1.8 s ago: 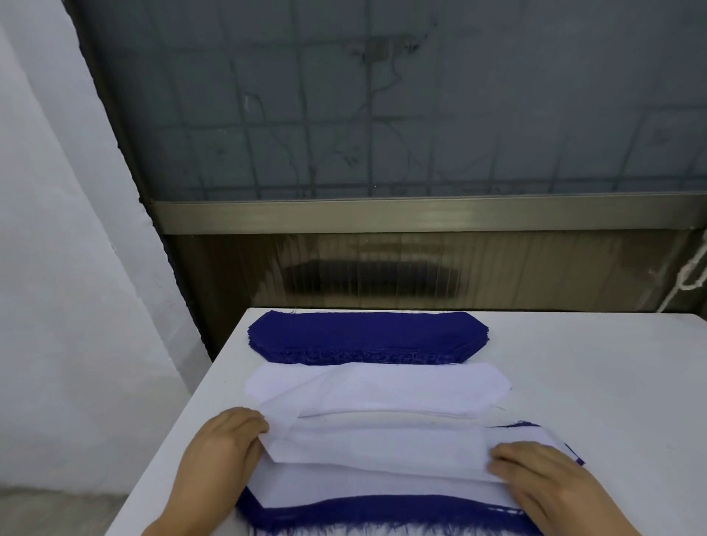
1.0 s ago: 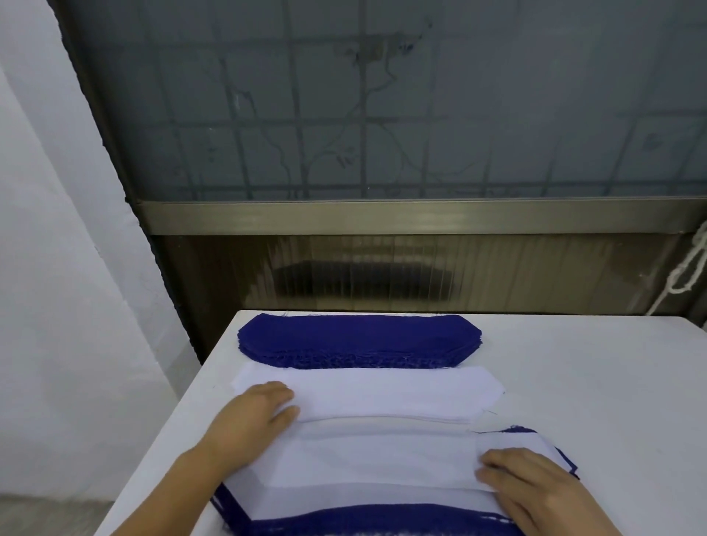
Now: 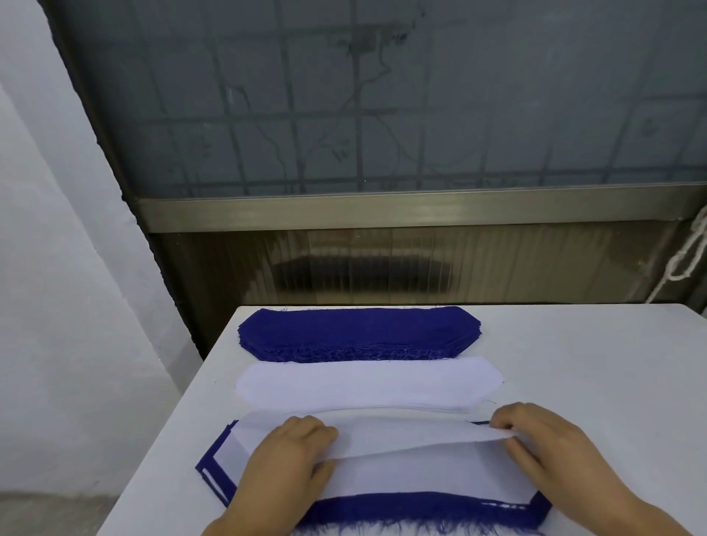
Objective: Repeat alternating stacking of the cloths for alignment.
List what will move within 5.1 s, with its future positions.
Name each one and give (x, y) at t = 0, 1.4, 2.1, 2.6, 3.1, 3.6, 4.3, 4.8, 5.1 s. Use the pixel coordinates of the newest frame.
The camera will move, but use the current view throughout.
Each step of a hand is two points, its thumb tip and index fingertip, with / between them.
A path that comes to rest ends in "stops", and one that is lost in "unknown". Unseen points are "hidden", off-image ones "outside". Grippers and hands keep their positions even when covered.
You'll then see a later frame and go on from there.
white cloth piece: (387, 437) (396, 462) stops
dark blue cloth piece: (360, 327) (360, 327) (360, 327) (362, 327) (367, 326) (377, 361) (385, 455) (383, 456) (389, 455)
left hand: (334, 491)/(339, 457) (261, 422)/(259, 434) (384, 332)/(377, 322) (380, 328)/(376, 318) (364, 319)/(368, 312) (284, 366)/(291, 357) (242, 498)/(262, 483) (233, 507)/(270, 473) (258, 463)/(268, 475)
right hand: (514, 450)/(498, 436) (520, 430)/(515, 427) (414, 329)/(413, 326) (416, 313)/(423, 327) (411, 324)/(409, 318) (469, 376)/(463, 372) (506, 495)/(495, 490) (516, 459)/(501, 475) (540, 458)/(529, 466)

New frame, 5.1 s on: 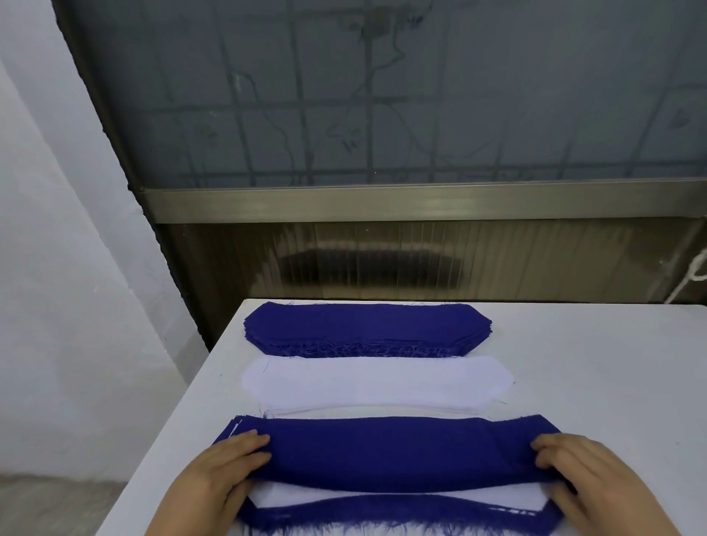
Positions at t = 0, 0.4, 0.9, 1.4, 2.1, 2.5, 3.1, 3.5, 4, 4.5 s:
dark blue cloth piece: (395, 454) (399, 470) (384, 477) (394, 475) stops
dark blue cloth piece: (368, 323) (368, 323) (368, 323) (368, 323) (369, 324) (375, 321) (371, 313) (368, 312) (391, 401) (386, 455)
left hand: (262, 460)/(272, 472) (259, 480)/(268, 476) (264, 465)/(255, 462) (341, 380)/(345, 365) (404, 330)/(394, 312) (388, 307)/(391, 308) (343, 306)/(341, 309) (290, 317)/(299, 309) (287, 382)/(297, 381) (232, 480)/(266, 462)
right hand: (553, 464)/(541, 471) (605, 469)/(575, 461) (521, 446)/(509, 444) (444, 345)/(437, 334) (424, 310)/(431, 323) (407, 323)/(413, 317) (396, 321)/(405, 304) (451, 319)/(439, 316) (497, 395)/(489, 403) (522, 452)/(502, 464)

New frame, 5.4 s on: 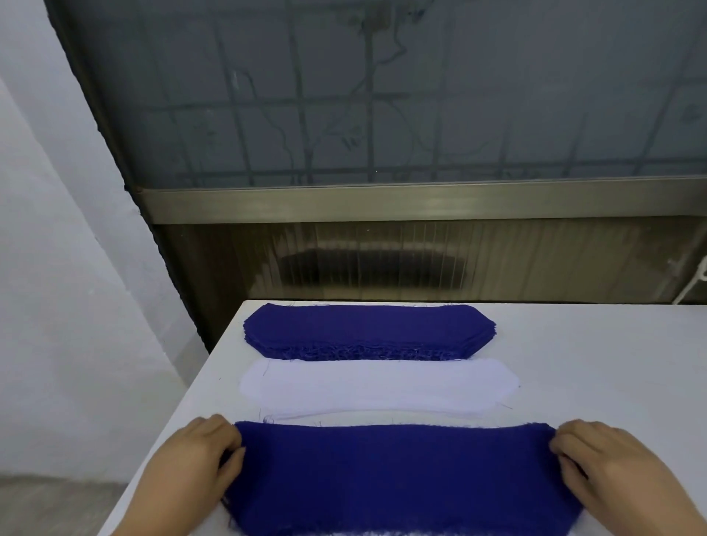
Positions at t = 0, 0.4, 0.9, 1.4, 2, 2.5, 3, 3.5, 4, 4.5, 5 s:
white cloth piece: (380, 385) (380, 385) (385, 385) (385, 383) (388, 398) (393, 467) (400, 476) (396, 481) stops
left hand: (243, 450)/(231, 463) (392, 381)/(394, 370) (405, 387)/(397, 368) (362, 368)/(373, 368) (257, 412)/(270, 402) (256, 477)/(269, 481) (255, 438)/(250, 448) (389, 387)/(389, 374) (386, 383)/(386, 375) (369, 375)/(373, 393) (374, 374)/(373, 385)
right hand: (571, 436)/(563, 454) (446, 387)/(445, 379) (451, 366)/(461, 386) (441, 379)/(441, 373) (517, 396)/(508, 403) (542, 464)/(525, 468) (554, 441)/(557, 458) (443, 389)/(445, 389) (443, 368)/(453, 387) (444, 368)/(454, 386) (417, 368)/(418, 374)

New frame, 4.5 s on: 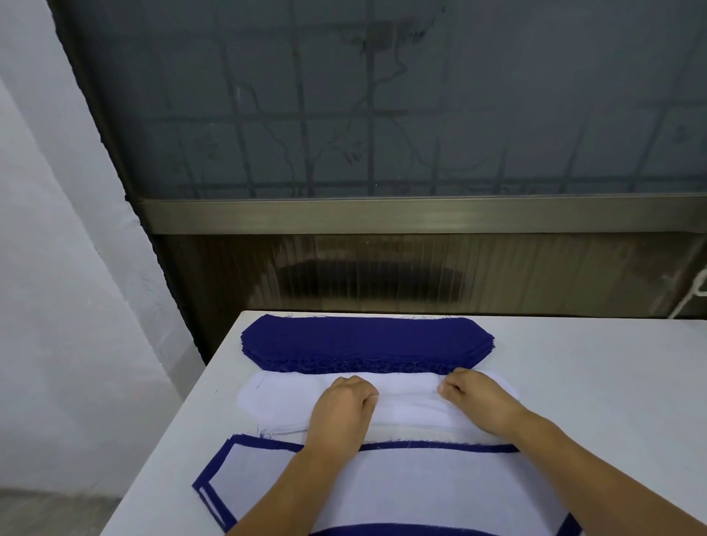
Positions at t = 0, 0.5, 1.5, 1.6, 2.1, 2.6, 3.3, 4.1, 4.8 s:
white cloth piece: (384, 398) (382, 395) (383, 389) (387, 424) (395, 482) (398, 481) (401, 471) stops
left hand: (367, 388)/(372, 407) (373, 387)/(372, 399) (263, 392)/(269, 370) (241, 422)/(256, 414) (239, 514)/(265, 498) (226, 507)/(263, 479) (254, 410)/(253, 421) (394, 346)/(385, 331) (384, 331)/(386, 327)
right hand: (443, 382)/(453, 401) (416, 382)/(417, 388) (505, 394)/(494, 385) (522, 425)/(515, 428) (546, 485)/(527, 482) (557, 490)/(534, 494) (493, 403)/(498, 416) (426, 336)/(428, 343) (427, 326)/(431, 338)

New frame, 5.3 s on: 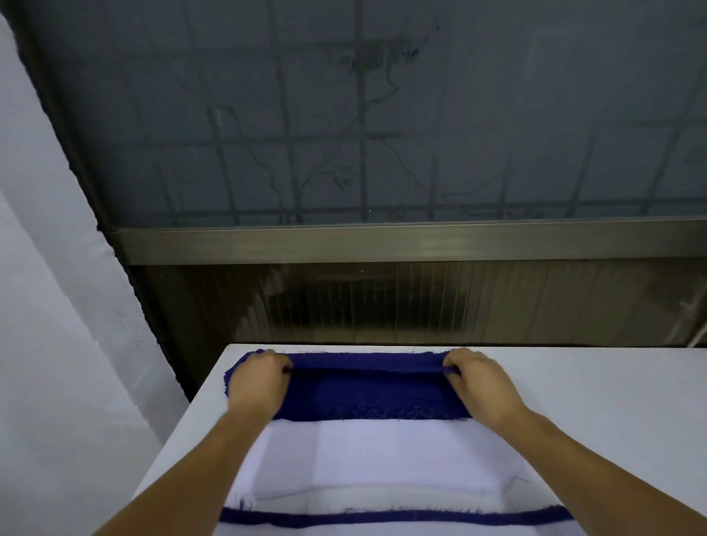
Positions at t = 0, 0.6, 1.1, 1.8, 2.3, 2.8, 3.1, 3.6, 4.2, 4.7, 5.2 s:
dark blue cloth piece: (367, 361) outside outside outside stops
dark blue cloth piece: (367, 391) (367, 391) (367, 391) (367, 391) (367, 391) (366, 376) (369, 377) (372, 376) (371, 374) (359, 351) (385, 483)
left hand: (285, 361)/(296, 358) outside outside (342, 449)/(346, 435) (393, 388)/(392, 372) (391, 373)/(393, 368) (372, 377)/(383, 364) (382, 376)/(382, 377) (352, 371)/(363, 363) (253, 353)/(266, 351) (235, 461)/(251, 462)
right hand: (451, 368)/(441, 368) outside outside (471, 413)/(459, 398) (431, 381)/(434, 383) (436, 368)/(437, 380) (423, 376)/(428, 374) (429, 381)/(425, 381) (438, 380)/(430, 375) (461, 341)/(450, 343) (536, 476)/(535, 494)

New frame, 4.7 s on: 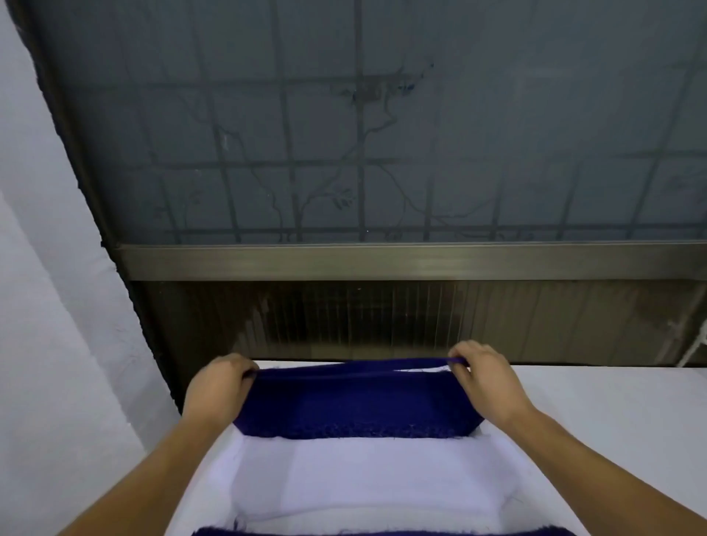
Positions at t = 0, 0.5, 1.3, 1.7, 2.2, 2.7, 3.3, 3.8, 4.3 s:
dark blue cloth piece: (356, 368) (381, 502) outside outside stops
white cloth piece: (369, 473) (369, 473) (369, 473) (369, 473) (372, 472) (373, 466) (367, 459) outside outside
left hand: (251, 370)/(263, 368) (231, 480)/(248, 481) outside (352, 462)/(356, 442) (369, 491)/(360, 458) (345, 456)/(351, 452) (242, 470)/(250, 465) outside (299, 494)/(304, 488)
right hand: (456, 359)/(446, 362) (530, 496)/(529, 514) outside (449, 472)/(450, 467) (455, 451)/(465, 472) (444, 446)/(457, 464) (487, 461)/(487, 476) outside (494, 501)/(499, 514)

